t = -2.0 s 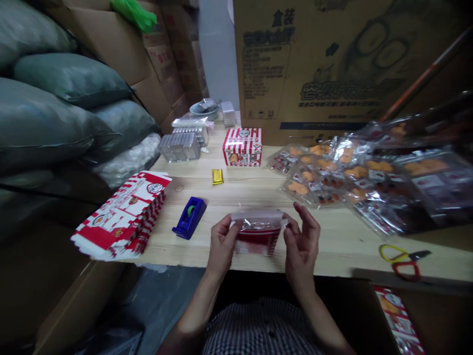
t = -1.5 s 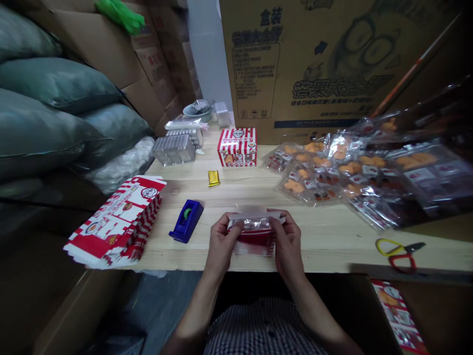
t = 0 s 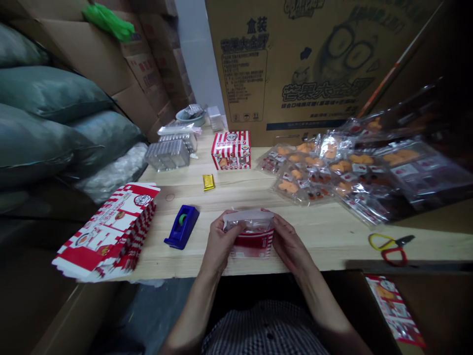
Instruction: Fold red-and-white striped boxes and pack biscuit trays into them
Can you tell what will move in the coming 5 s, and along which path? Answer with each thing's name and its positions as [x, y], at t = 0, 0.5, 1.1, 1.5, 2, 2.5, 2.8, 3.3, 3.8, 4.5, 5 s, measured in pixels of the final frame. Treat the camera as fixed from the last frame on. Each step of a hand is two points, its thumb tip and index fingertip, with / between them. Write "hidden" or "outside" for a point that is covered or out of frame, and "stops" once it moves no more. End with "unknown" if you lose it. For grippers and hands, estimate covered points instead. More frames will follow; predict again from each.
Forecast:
red-and-white striped box with biscuit tray: [251, 237] [249, 238] [253, 282] [254, 297] [249, 297] [251, 299] [248, 298] [247, 297] [250, 302] stops
left hand: [247, 223]/[240, 221] [228, 221]/[233, 211] [239, 238]/[241, 222] [235, 248]/[239, 239] [230, 253]/[235, 241] [233, 254]/[240, 240] [230, 254]/[237, 240] [229, 252]/[236, 242] [236, 254]/[238, 245] [239, 252]/[239, 249] [240, 250]/[240, 249]
right hand: [274, 219]/[265, 212] [266, 221]/[263, 215] [260, 232]/[258, 227] unknown

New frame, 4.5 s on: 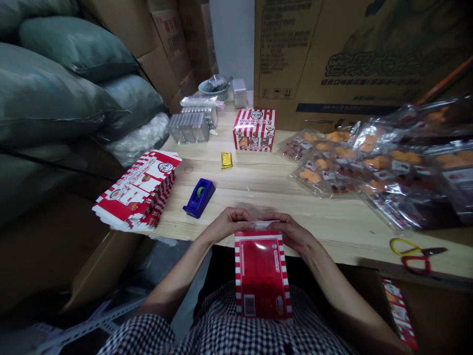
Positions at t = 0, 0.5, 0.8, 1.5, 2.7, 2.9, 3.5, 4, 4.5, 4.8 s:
left hand: [255, 229]/[254, 227] [255, 227]/[254, 226] [254, 231]/[253, 228] [244, 229]/[253, 226] [251, 232]/[256, 225] [252, 231]/[256, 224] [255, 229]/[257, 224] [255, 236]/[256, 235] [244, 241]/[259, 233] [249, 247]/[258, 233]
right hand: [268, 229]/[262, 219] [272, 229]/[265, 224] [268, 228]/[263, 227] [261, 228]/[264, 226] [272, 230]/[265, 230] [269, 230]/[265, 228] [267, 228]/[263, 223] [270, 234]/[264, 232] [281, 244]/[267, 231] [280, 242]/[265, 232]

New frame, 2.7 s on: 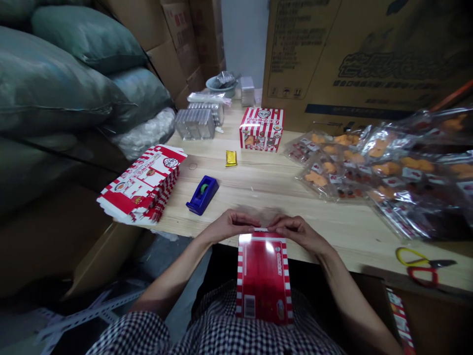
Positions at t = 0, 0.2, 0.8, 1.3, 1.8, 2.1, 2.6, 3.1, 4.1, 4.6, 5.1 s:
red-and-white striped box with biscuit tray: [263, 276] [263, 276] [263, 273] [264, 281] [268, 281] [269, 283] [261, 276] [259, 232] [265, 225] [264, 225] [256, 223]
left hand: [255, 232]/[260, 225] [256, 231]/[260, 225] [259, 230]/[261, 224] [260, 236]/[260, 235] [250, 242]/[264, 234] [253, 248]/[263, 234] [252, 235]/[259, 230] [254, 216]/[261, 209] [193, 200]/[192, 203] [189, 213]/[188, 217] [259, 231]/[236, 207]
right hand: [277, 232]/[269, 231] [273, 232]/[269, 229] [271, 230]/[267, 224] [275, 236]/[269, 233] [287, 247]/[272, 233] [285, 245]/[270, 233] [289, 242]/[282, 234] [278, 222]/[268, 212] [278, 238]/[271, 234] [272, 236]/[264, 232] [271, 240]/[265, 237]

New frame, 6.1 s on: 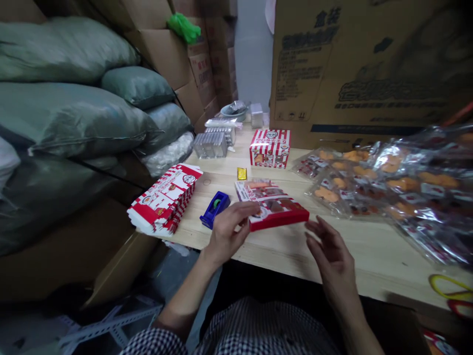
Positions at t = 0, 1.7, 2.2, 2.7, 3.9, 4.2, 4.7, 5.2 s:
red-and-white striped box with biscuit tray: [270, 203] outside hidden hidden hidden hidden hidden hidden
empty red-and-white striped box: [166, 194] hidden [170, 186] [161, 188] [278, 242] [282, 245] [280, 251] [280, 256]
left hand: [253, 223]/[260, 212] [263, 208]/[283, 211] [177, 195]/[147, 182] [152, 202]/[155, 195] [270, 231]/[266, 219] [270, 230]/[275, 222] [266, 233]/[268, 224] [261, 229]/[255, 212]
right hand: [310, 238]/[318, 216] outside unknown

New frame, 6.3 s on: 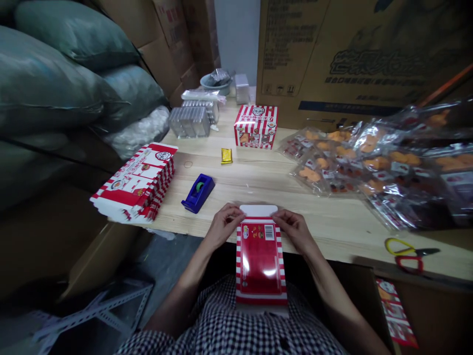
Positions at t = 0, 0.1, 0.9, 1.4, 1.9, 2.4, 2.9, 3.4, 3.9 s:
left hand: [245, 218]/[246, 220] [245, 219]/[246, 223] [246, 214]/[245, 204] [249, 220]/[252, 214] [257, 218]/[260, 212] [253, 221]/[261, 220] [257, 216]/[260, 215] [258, 221]/[260, 222] [256, 221]/[257, 222]
right hand: [273, 218]/[273, 221] [272, 219]/[271, 221] [276, 217]/[276, 205] [276, 220]/[278, 222] [272, 216]/[264, 210] [277, 225]/[268, 220] [273, 218]/[268, 215] [278, 223]/[270, 220] [276, 221]/[273, 220]

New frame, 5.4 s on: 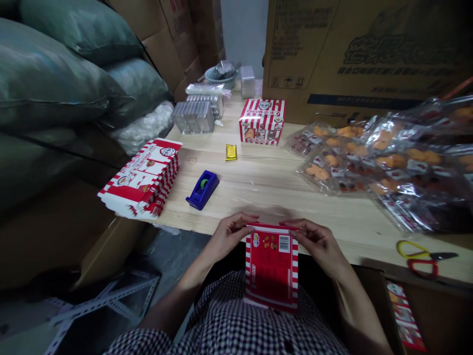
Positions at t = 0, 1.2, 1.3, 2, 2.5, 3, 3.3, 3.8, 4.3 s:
empty red-and-white striped box: [271, 265] [264, 259] [264, 258] [265, 260] [262, 244] [258, 240] [257, 236] [248, 212] [250, 208]
left hand: [254, 229]/[258, 222] [259, 245]/[264, 235] [258, 244]/[264, 234] [262, 247]/[262, 246] [221, 205]/[216, 191] [193, 195]/[193, 200] [190, 205]/[190, 209] [218, 214]/[221, 207] [251, 203]/[241, 180]
right hand: [293, 232]/[288, 228] [276, 249]/[276, 235] [277, 246]/[276, 230] [276, 247]/[270, 238] [275, 224]/[274, 218] [275, 224]/[274, 216] [282, 222]/[283, 211] [262, 224]/[257, 214] [264, 218]/[256, 201]

